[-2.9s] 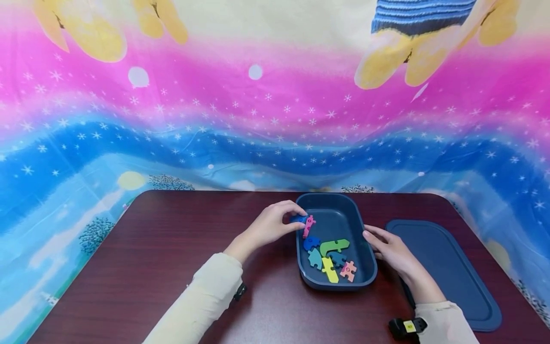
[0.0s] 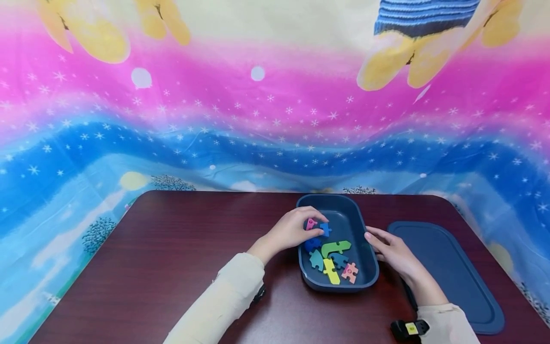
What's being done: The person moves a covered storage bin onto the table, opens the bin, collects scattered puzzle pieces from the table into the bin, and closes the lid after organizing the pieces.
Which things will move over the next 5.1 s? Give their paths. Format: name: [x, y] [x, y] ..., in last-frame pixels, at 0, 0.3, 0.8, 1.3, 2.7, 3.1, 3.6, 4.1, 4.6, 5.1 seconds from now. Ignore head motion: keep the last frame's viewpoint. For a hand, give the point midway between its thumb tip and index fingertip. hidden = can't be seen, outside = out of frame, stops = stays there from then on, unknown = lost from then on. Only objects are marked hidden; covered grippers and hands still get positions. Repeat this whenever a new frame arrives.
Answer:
left hand: [328, 228] [328, 229] [322, 234] [315, 239] [281, 249] [281, 250] [279, 250] [278, 248] [275, 248] [272, 246]
right hand: [369, 232] [369, 232] [369, 232] [368, 232] [369, 232] [370, 228] [384, 218] [406, 216] [422, 216] [434, 213]

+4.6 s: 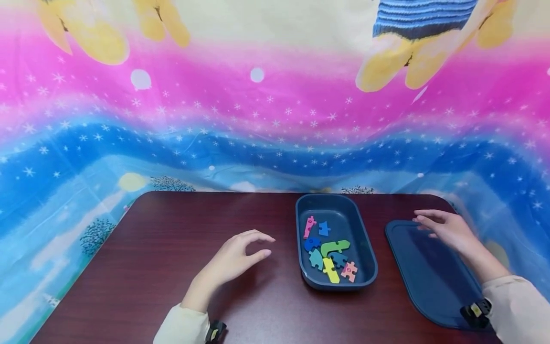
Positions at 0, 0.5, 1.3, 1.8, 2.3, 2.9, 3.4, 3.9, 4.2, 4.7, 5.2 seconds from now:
right hand: [419, 215] [431, 212] [440, 216] [443, 221] [440, 222] [439, 230] [440, 232] [441, 231] [441, 230] stops

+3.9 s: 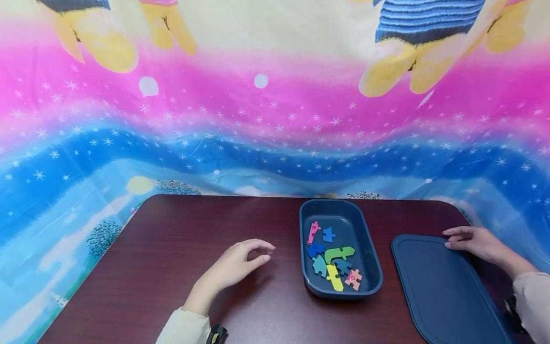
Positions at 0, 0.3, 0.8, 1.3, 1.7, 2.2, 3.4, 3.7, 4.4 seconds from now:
dark blue bin lid: [449, 291] [450, 290] [450, 289] [451, 287] [451, 284] [448, 278] [446, 260] [444, 256] [424, 248]
right hand: [450, 239] [450, 238] [450, 235] [451, 234] [453, 228] [454, 222] [457, 200] [456, 196] [439, 192]

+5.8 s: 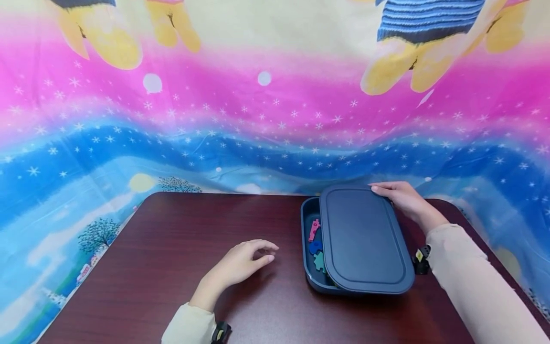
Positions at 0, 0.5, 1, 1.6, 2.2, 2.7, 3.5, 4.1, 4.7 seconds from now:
dark blue bin lid: [365, 237] [350, 237] [341, 239] stops
left hand: [278, 254] [278, 256] [277, 257] [278, 255] [279, 255] [279, 255] [284, 254] [290, 249] [297, 250]
right hand: [374, 186] [360, 187] [350, 189] [351, 191] [352, 195] [350, 197] [350, 196] [360, 196] [368, 198]

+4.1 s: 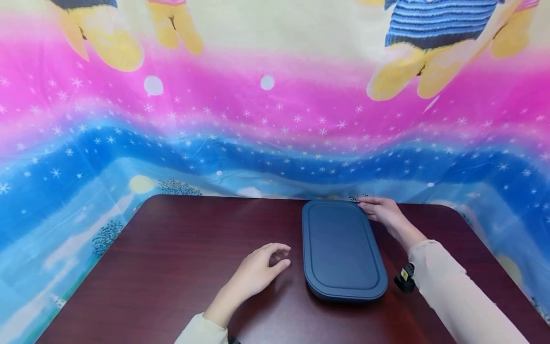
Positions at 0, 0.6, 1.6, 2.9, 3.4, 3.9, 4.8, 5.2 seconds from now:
left hand: [293, 255] [300, 256] [309, 259] [312, 267] [312, 261] [310, 256] [308, 239] [308, 231]
right hand: [363, 201] [371, 203] [387, 233] [381, 255] [382, 256] [383, 252] [378, 235] [375, 228]

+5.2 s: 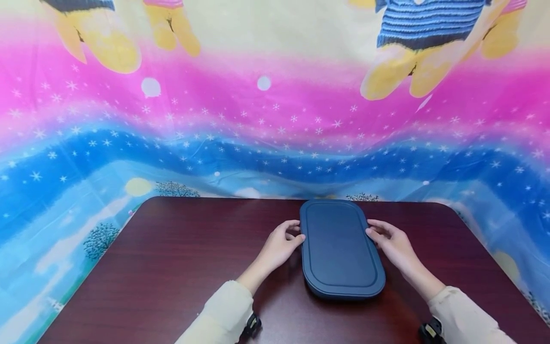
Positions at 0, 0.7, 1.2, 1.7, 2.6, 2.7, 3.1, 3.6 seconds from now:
left hand: [306, 229] [305, 219] [305, 214] [306, 210] stops
right hand: [371, 225] [367, 213] [365, 209] stops

